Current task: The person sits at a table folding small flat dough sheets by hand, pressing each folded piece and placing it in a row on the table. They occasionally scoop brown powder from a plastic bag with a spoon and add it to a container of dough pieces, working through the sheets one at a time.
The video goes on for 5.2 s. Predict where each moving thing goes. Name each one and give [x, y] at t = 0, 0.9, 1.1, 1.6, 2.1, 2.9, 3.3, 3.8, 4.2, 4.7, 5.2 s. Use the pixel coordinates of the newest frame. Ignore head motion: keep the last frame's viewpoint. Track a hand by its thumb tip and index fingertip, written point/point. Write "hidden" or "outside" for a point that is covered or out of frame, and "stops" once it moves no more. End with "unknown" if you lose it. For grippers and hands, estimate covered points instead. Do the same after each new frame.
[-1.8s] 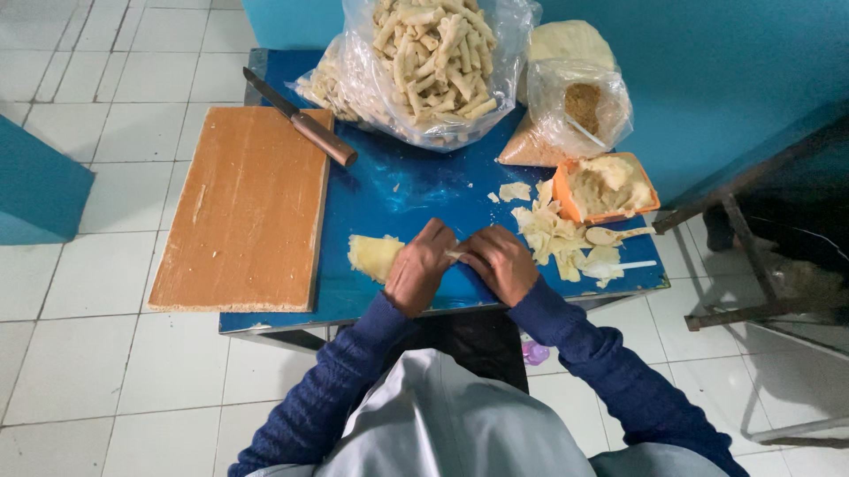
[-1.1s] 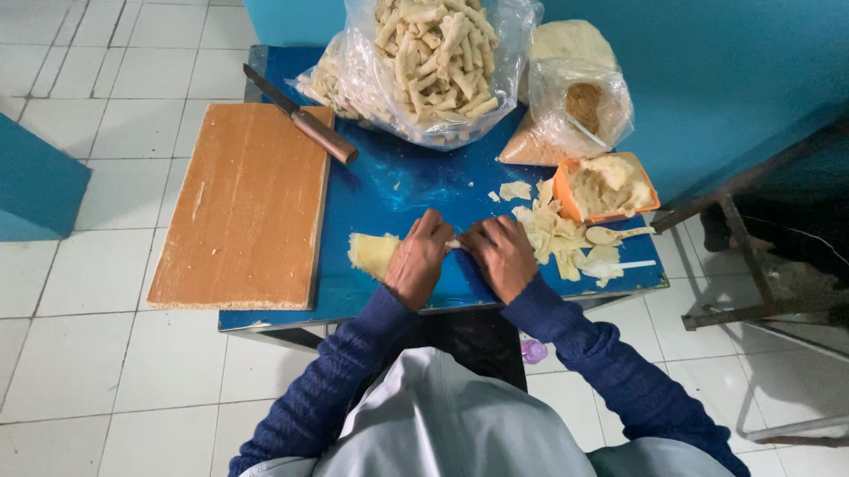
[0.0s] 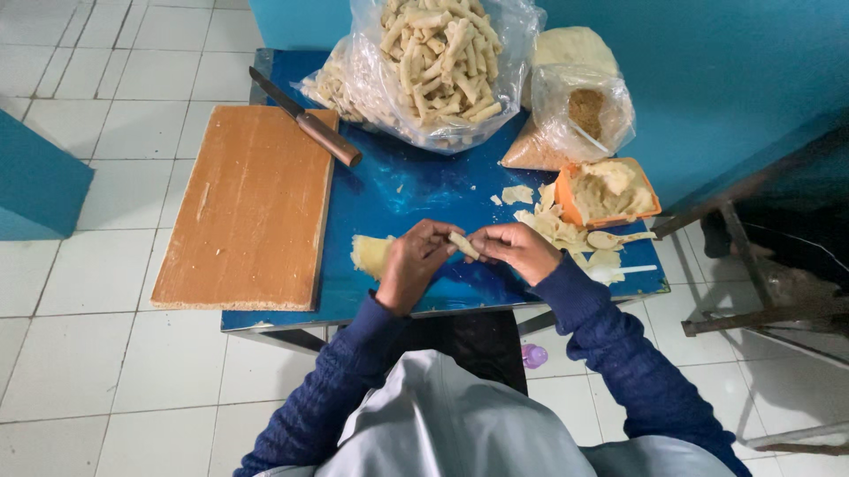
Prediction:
small rolled dough piece: [463, 245] [463, 261] [457, 255] [462, 258] [463, 260] [466, 260] [468, 259] [465, 262] [472, 270] stops
left hand: [457, 245]/[458, 230] [456, 261]/[455, 253] [450, 258]/[446, 251] [455, 258]/[449, 248] [457, 258]/[451, 250] [459, 261]/[452, 249] [461, 261]/[455, 251] [463, 266]/[455, 257] [466, 276]/[459, 263] stops
right hand: [474, 242]/[464, 254] [478, 259]/[468, 259] [492, 230]/[479, 225] [609, 195]/[588, 185] [601, 193]/[581, 184] [597, 210]/[586, 198] [602, 212]/[561, 204] [486, 278]/[480, 260] [480, 283]/[493, 265] [486, 280]/[489, 271] [481, 279]/[489, 259]

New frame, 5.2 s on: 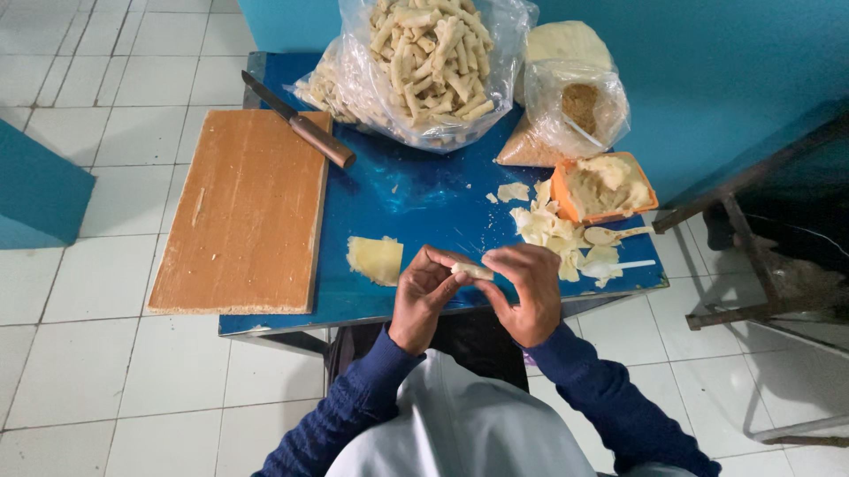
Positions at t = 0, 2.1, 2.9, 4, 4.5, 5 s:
small rolled dough piece: hidden [490, 170] [485, 178] outside stops
stack of yellow dough sheets: [375, 258] [401, 258] [426, 232] [426, 240] [405, 240] [417, 238]
thin dough sheet: hidden hidden hidden hidden [482, 187] [440, 204]
left hand: [463, 274]/[455, 265] [396, 252]/[388, 249] [415, 246]/[417, 225] [434, 239]/[426, 231] [397, 241]/[391, 234] [413, 249]/[411, 228]

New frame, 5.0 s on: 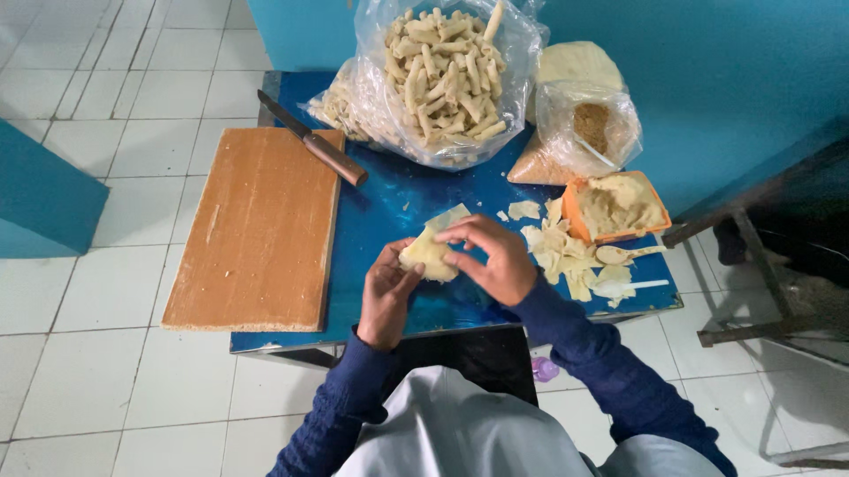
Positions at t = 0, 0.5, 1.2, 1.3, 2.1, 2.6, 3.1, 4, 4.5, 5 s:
stack of yellow dough sheets: [428, 256] [433, 263] [438, 266] [439, 267] [449, 271] [400, 267] stops
thin dough sheet: hidden [462, 234] [454, 243] [454, 243] [452, 261] [462, 269] [462, 268] [474, 266] [461, 267] [465, 270]
left hand: [422, 264]/[420, 242] [431, 271]/[424, 250] [453, 265]/[439, 249] [452, 264]/[441, 248] [448, 271]/[449, 252] [447, 283]/[428, 265] [464, 278]/[461, 272] [471, 284]/[465, 272] [465, 275]/[460, 275] [470, 281]/[467, 277]
right hand: [454, 251]/[447, 235] [473, 228]/[467, 229] [469, 259]/[463, 252] [470, 261]/[462, 251] [475, 264]/[471, 258] [483, 261]/[473, 256] [476, 280]/[474, 271] [481, 270]/[484, 267] [473, 286]/[479, 274] [484, 288]/[482, 281]

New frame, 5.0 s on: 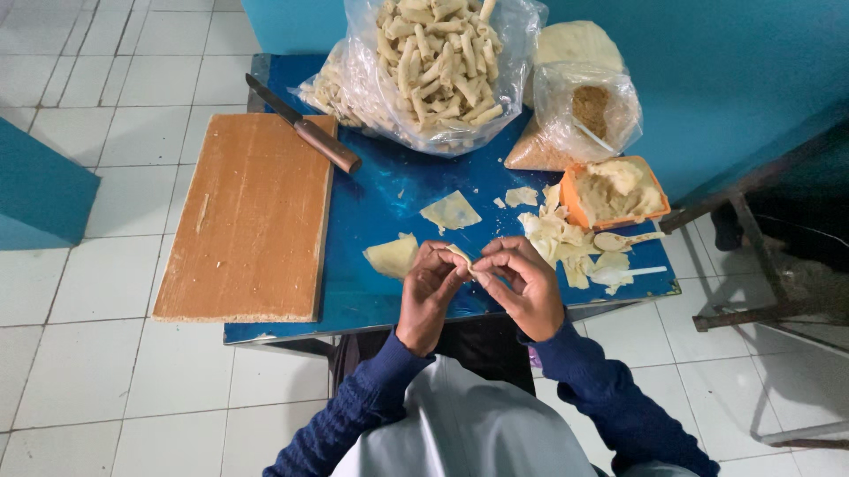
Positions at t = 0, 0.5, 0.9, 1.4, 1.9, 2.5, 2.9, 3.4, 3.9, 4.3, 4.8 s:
thin dough sheet: [462, 258] [465, 261] [467, 266] [466, 265] [471, 270] [472, 269] [471, 268] [476, 263] [464, 276] [484, 186] [461, 222]
torn dough sheet: hidden hidden hidden hidden hidden hidden hidden hidden [431, 268] [414, 260] [407, 259]
left hand: [467, 269]/[464, 265] [469, 280]/[467, 275] [473, 280]/[470, 277] [474, 280]/[469, 278] [460, 271]/[464, 273] [471, 281]/[465, 279] [467, 278]/[458, 271] [460, 271]/[451, 260] [450, 260]/[438, 259] [405, 243]/[390, 239] [397, 251]/[380, 247]
right hand: [481, 276]/[479, 269] [480, 278]/[484, 271] [482, 276]/[482, 266] [483, 277]/[484, 269] [488, 278]/[488, 273] [488, 280]/[490, 277] [479, 282]/[481, 265] [490, 267]/[488, 254] [478, 267]/[478, 263] [489, 186]/[488, 184] [465, 228]/[462, 226]

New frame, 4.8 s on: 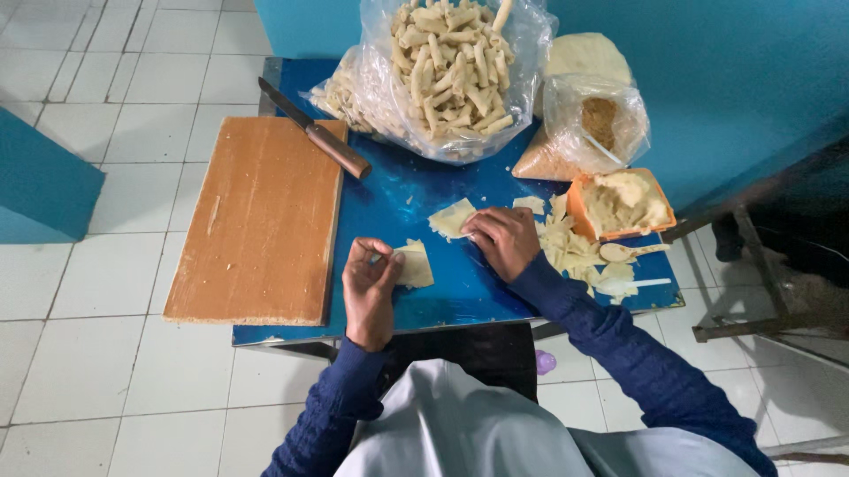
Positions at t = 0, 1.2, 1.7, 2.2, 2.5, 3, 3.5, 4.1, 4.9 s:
stack of yellow dough sheets: [409, 268] [411, 262] [428, 251] [437, 257] [451, 276] [424, 276] [422, 273] [438, 272] [419, 280]
torn dough sheet: [413, 264] [548, 259] [558, 251] stops
thin dough sheet: hidden hidden hidden hidden [463, 266] [491, 229] [462, 242] stops
left hand: [402, 256]/[386, 251] [403, 272]/[392, 244] [420, 253]/[426, 249] [441, 277]/[439, 274] [435, 291]/[444, 272] [392, 296]/[399, 276] [409, 299]/[420, 277] [421, 288]/[441, 280] [410, 287]/[394, 275]
right hand: [470, 234]/[466, 232] [549, 247]/[542, 231] [436, 283]/[437, 262] [451, 275]/[458, 267] [472, 273]/[470, 278] [495, 231]/[495, 230] [471, 264]/[469, 255] [458, 298]/[458, 291] [517, 238]/[518, 239]

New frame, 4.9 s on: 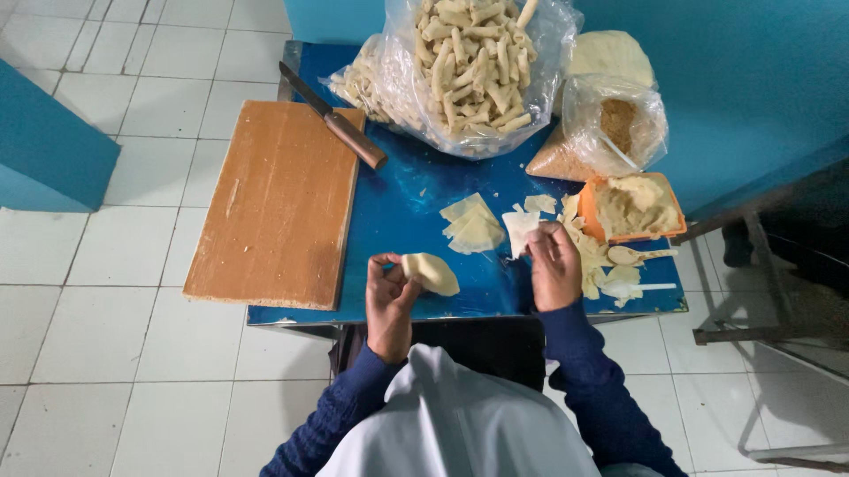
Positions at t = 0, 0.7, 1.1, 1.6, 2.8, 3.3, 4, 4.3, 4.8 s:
stack of yellow dough sheets: [430, 273] [442, 266] [454, 267] [450, 268] [426, 269] [448, 276] [411, 280] [389, 264] [412, 277]
thin dough sheet: [520, 231] [476, 243] stops
thin dough sheet: hidden hidden hidden hidden hidden [455, 271] [509, 271] [520, 246] [485, 275]
left hand: [418, 276]/[402, 264] [417, 268]/[422, 260] [436, 271]/[439, 268] [437, 271]/[442, 273] [402, 270]/[403, 268] [440, 283]/[439, 285] [418, 270]/[404, 268] [391, 261]/[382, 238] [409, 288]/[395, 242]
right hand: [526, 233]/[527, 235] [478, 273]/[477, 260] [458, 277]/[463, 264] [464, 273]/[466, 267] [474, 270]/[474, 256] [463, 282]/[467, 276] [532, 270]/[529, 264] [520, 253]/[522, 242] [528, 265]/[523, 246]

